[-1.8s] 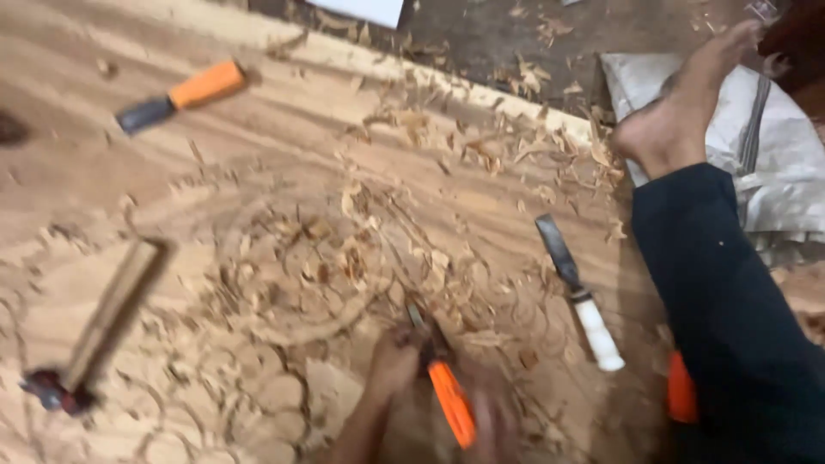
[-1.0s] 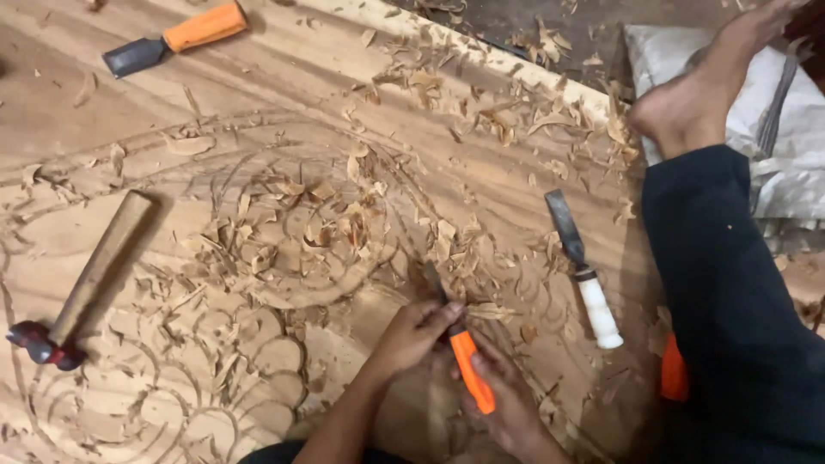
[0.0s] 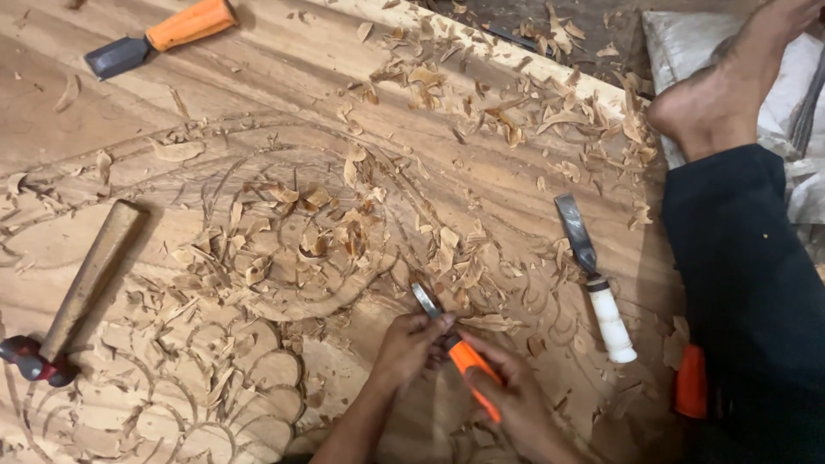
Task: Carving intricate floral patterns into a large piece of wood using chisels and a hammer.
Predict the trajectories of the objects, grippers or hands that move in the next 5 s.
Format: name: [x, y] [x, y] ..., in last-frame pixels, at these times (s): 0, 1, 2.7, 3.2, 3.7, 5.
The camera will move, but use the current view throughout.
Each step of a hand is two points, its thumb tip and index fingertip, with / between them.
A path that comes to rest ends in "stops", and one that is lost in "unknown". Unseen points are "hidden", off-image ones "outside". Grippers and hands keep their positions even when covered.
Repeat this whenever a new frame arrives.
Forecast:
narrow chisel with orange handle: [458, 349] [460, 361] hidden hidden [496, 319] [488, 339]
left hand: [444, 318]/[455, 322] [455, 329]/[449, 348] [443, 310]/[434, 295] [436, 286]/[430, 287] [404, 270]/[409, 277] [467, 320]/[470, 322]

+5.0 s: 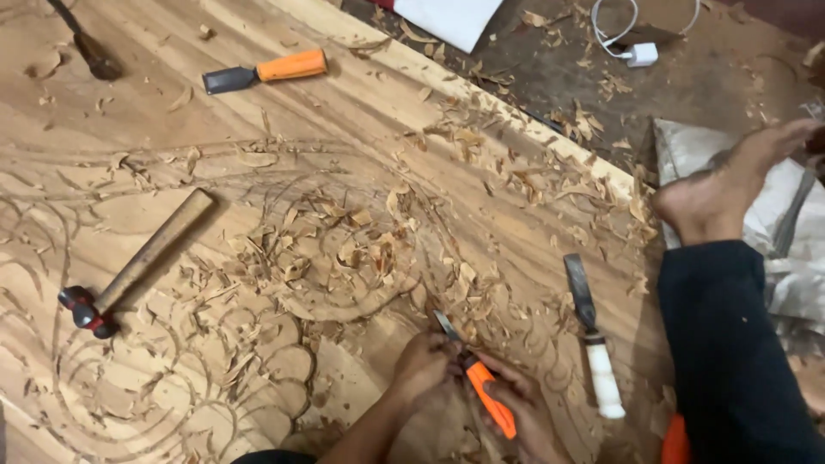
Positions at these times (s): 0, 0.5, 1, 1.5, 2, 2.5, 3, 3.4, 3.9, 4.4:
narrow chisel with orange handle: [474, 371] [482, 380] [472, 354] [490, 375] [503, 377] [472, 378] [461, 382] [459, 379] [467, 369] [461, 381]
left hand: [458, 351]/[460, 354] [459, 353]/[464, 357] [456, 339]/[461, 344] [456, 336]/[443, 322] [314, 263]/[328, 263] [466, 356]/[456, 368] [466, 360]/[453, 377] [464, 357]/[453, 374] [466, 346]/[460, 363] [459, 363]/[449, 374]

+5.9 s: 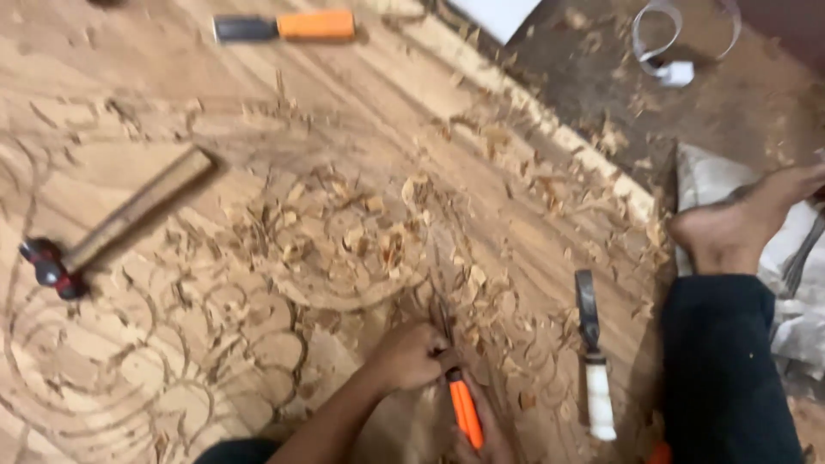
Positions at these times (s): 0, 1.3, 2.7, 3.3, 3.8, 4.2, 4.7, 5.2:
narrow chisel with orange handle: [455, 378] [457, 354] [435, 375] [425, 370] [425, 367] [457, 372] [453, 366] [401, 369]
left hand: [449, 352]/[439, 354] [454, 335]/[445, 338] [429, 337]/[435, 354] [424, 331]/[429, 344] [424, 329]/[431, 340] [444, 334]/[445, 347] [443, 329]/[444, 342] [411, 323]/[408, 326]
right hand: [459, 423]/[462, 371] [463, 404]/[468, 345] [443, 398]/[441, 361] [426, 388]/[429, 352] [423, 393]/[441, 350] [466, 392]/[457, 355] [461, 385]/[452, 349] [397, 375]/[408, 350]

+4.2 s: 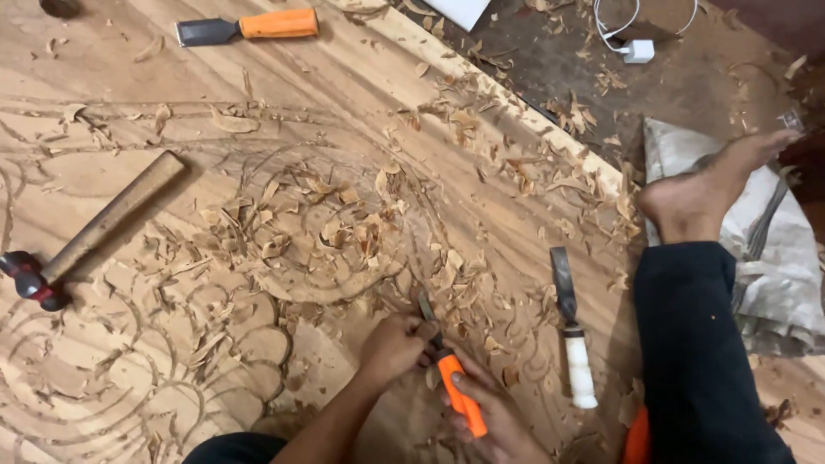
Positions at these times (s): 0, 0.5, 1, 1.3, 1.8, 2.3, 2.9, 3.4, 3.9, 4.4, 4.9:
narrow chisel with orange handle: [447, 362] [443, 356] [392, 363] [394, 353] [551, 334] [494, 358] [487, 363] [512, 350] [521, 330] stops
left hand: [432, 326]/[434, 340] [431, 321]/[433, 334] [399, 317]/[398, 321] [330, 397]/[319, 364] [408, 297]/[407, 271] [415, 303]/[420, 291] [421, 287]/[423, 274] [299, 212]/[305, 215] [389, 259]/[387, 245] [376, 256]/[372, 255] [370, 263]/[368, 260]
right hand: [455, 379]/[447, 346] [450, 373]/[441, 340] [388, 367]/[398, 344] [386, 365]/[394, 340] [563, 376]/[560, 326] [495, 390]/[503, 343] [484, 389]/[495, 344] [491, 375]/[506, 345] [651, 445]/[657, 410] outside outside

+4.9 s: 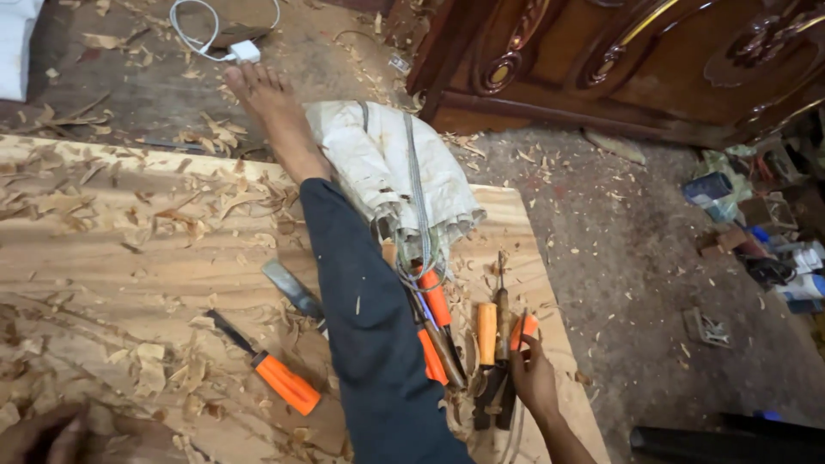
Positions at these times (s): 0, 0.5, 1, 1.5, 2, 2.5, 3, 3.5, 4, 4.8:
dark slender metal gouge: [512, 376] [402, 348] outside outside outside [7, 460] outside [11, 458] [38, 458] [30, 427]
left hand: [86, 414]/[86, 411] outside/[321, 421] outside [28, 425]/[32, 432] outside/[21, 413] [60, 403]/[50, 435] [101, 416]/[105, 428] [63, 417]/[73, 392] [85, 406]/[98, 401] [81, 401]/[68, 392]
right hand: [517, 352]/[526, 336] [396, 321]/[388, 296] outside/[266, 447] [281, 454]/[270, 440] outside [83, 371]/[58, 375] outside outside outside [223, 398]/[211, 394]

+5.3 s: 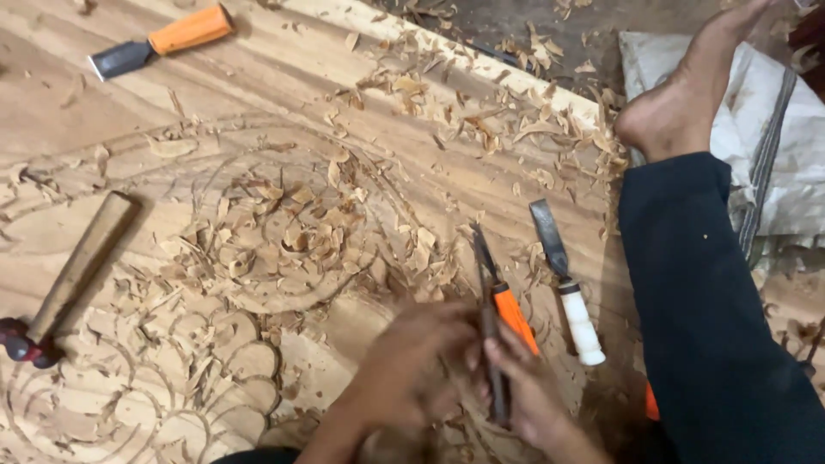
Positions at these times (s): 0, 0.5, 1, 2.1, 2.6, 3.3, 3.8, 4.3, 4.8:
dark slender metal gouge: [491, 338] [400, 367] [388, 359] [399, 354] [402, 354] [438, 336] [441, 320] [445, 319] [437, 338]
left hand: [463, 385]/[468, 337] [389, 320]/[403, 330] [384, 314]/[395, 325] [388, 308]/[396, 322] [391, 307]/[397, 309] [413, 301]/[418, 310] [413, 289]/[423, 301] [412, 282]/[424, 292] [419, 308]/[426, 323]
right hand: [486, 347]/[470, 331] [405, 399]/[409, 357] [390, 392]/[397, 350] [405, 379]/[406, 342] [407, 378]/[408, 340] [458, 358]/[448, 325] [465, 336]/[449, 310] [470, 325]/[459, 306] [461, 376]/[455, 335]

